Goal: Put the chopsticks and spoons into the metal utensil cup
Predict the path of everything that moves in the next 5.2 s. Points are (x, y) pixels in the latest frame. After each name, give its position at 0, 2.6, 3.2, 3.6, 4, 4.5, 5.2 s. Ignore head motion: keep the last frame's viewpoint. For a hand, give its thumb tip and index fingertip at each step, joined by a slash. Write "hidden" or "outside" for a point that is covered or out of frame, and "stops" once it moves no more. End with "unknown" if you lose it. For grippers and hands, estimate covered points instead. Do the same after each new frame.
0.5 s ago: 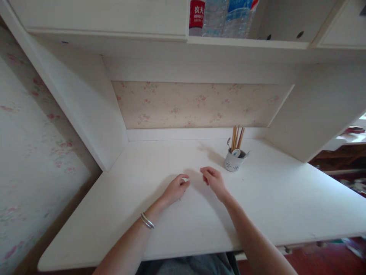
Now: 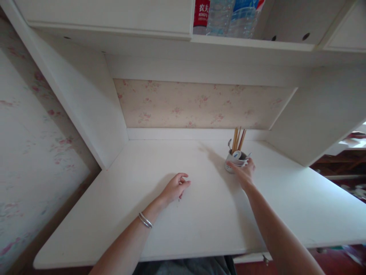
perforated metal utensil cup: (235, 162) (186, 198) (184, 196) (178, 155) (168, 140) stops
white ceramic spoon: (237, 155) (143, 157) (146, 152) stops
left hand: (190, 182)/(189, 177) (149, 142)/(145, 142) unknown
right hand: (228, 163)/(245, 158) (190, 193)/(179, 195) (188, 193)/(179, 191) (177, 157)/(179, 151) (164, 144)/(173, 138) (167, 152)/(176, 141) (180, 179)/(182, 188)

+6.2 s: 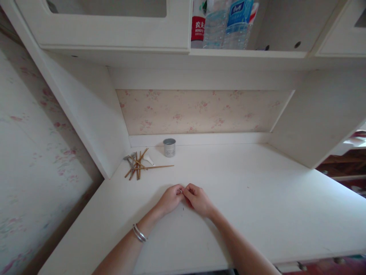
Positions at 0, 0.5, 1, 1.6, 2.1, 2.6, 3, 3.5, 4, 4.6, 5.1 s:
perforated metal utensil cup: (169, 147) (169, 147) (169, 147) (169, 147) (169, 147) (169, 147) (169, 147) (169, 147) (169, 147) (172, 147) (192, 173)
wooden chopstick: (160, 167) (160, 167) (160, 167) (160, 167) (160, 167) (160, 167) (163, 170) (167, 196) (170, 199) (166, 198) (166, 198)
white ceramic spoon: (148, 160) (148, 160) (148, 160) (148, 160) (148, 160) (152, 161) (155, 170) (159, 185) stops
metal spoon: hidden hidden hidden hidden hidden hidden hidden (141, 173) (141, 173) (139, 182) (139, 182)
left hand: (184, 194)/(187, 194) (184, 194)/(187, 194) (184, 194)/(188, 194) (184, 195)/(187, 194) (182, 189)/(184, 189) (156, 156)/(151, 152) (157, 164)/(153, 157) (163, 186)/(159, 176) (161, 188)/(158, 178) (155, 183)/(157, 184) (176, 195)/(177, 201)
right hand: (184, 188)/(186, 197) (183, 188)/(186, 197) (184, 188)/(186, 198) (183, 188)/(186, 198) (184, 189)/(186, 198) (182, 191)/(185, 199) (182, 190)/(185, 199) (181, 190)/(184, 199) (171, 155)/(173, 150) (173, 147)/(175, 147) (194, 175)/(194, 174)

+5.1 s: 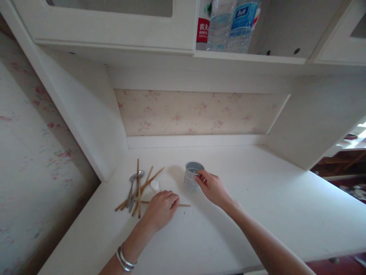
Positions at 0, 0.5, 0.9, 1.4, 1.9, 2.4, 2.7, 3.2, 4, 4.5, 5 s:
wooden chopstick: (166, 203) (166, 203) (168, 205) (189, 181) (201, 146) (199, 159) (199, 159) (194, 158) stops
wooden chopstick: (140, 199) (140, 199) (140, 199) (140, 199) (140, 199) (140, 199) (140, 199) (140, 199) (140, 198) (148, 178) (186, 152)
left hand: (178, 199)/(178, 204) (182, 203)/(182, 207) (182, 207)/(183, 208) (188, 185)/(189, 179) (196, 129)/(195, 128) (197, 150)/(196, 151) (197, 152)/(193, 150) (204, 187)/(190, 167) (200, 187)/(191, 172) (198, 187)/(190, 172) (199, 185)/(193, 171)
right hand: (196, 177)/(195, 177) (201, 188)/(201, 184) (206, 189)/(208, 191) (210, 181)/(210, 180) unknown

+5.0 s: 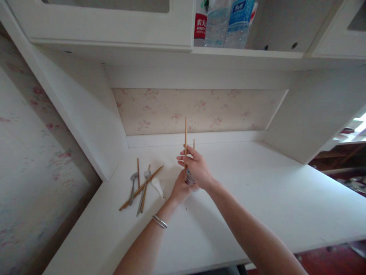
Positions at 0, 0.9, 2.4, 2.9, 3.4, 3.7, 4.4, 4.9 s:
perforated metal utensil cup: (192, 177) (197, 176) (201, 178) stops
wooden chopstick: (186, 149) (199, 155) hidden hidden hidden hidden hidden hidden
wooden chopstick: (135, 195) (135, 195) (135, 195) (138, 188) (141, 181) (155, 170) (175, 142) (193, 153)
left hand: (200, 182)/(194, 168) (202, 186)/(193, 170) (182, 184)/(181, 179) (146, 183)/(144, 188) (153, 176)/(151, 178) (153, 173)/(155, 170) (176, 145)/(174, 144) (195, 158)/(194, 159)
right hand: (182, 156)/(181, 148) (199, 158)/(196, 161) (194, 182)/(198, 168) (195, 182)/(198, 169) stops

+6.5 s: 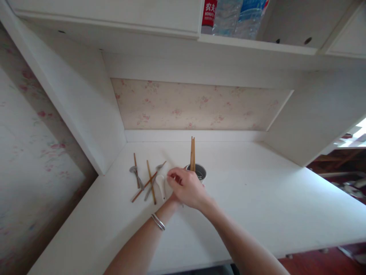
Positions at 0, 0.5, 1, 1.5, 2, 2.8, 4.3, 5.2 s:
wooden chopstick: (149, 182) (147, 183) (149, 179) (150, 175) (174, 149) (198, 158) hidden hidden
right hand: (171, 178)/(167, 178) (147, 179)/(150, 176) unknown

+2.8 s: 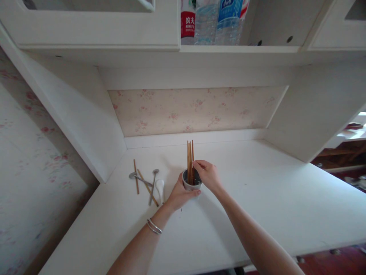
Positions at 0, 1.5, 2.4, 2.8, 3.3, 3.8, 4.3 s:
wooden chopstick: (136, 176) (137, 177) (141, 178) (152, 181) (168, 147) (182, 146) (184, 157)
left hand: (201, 192)/(192, 171) (143, 180)/(139, 186) (137, 184)/(136, 191) (146, 189)/(147, 193) (171, 160)/(172, 154) (187, 157)/(186, 152) (189, 169)/(187, 166)
right hand: (195, 162)/(191, 164) (192, 183)/(193, 168) stops

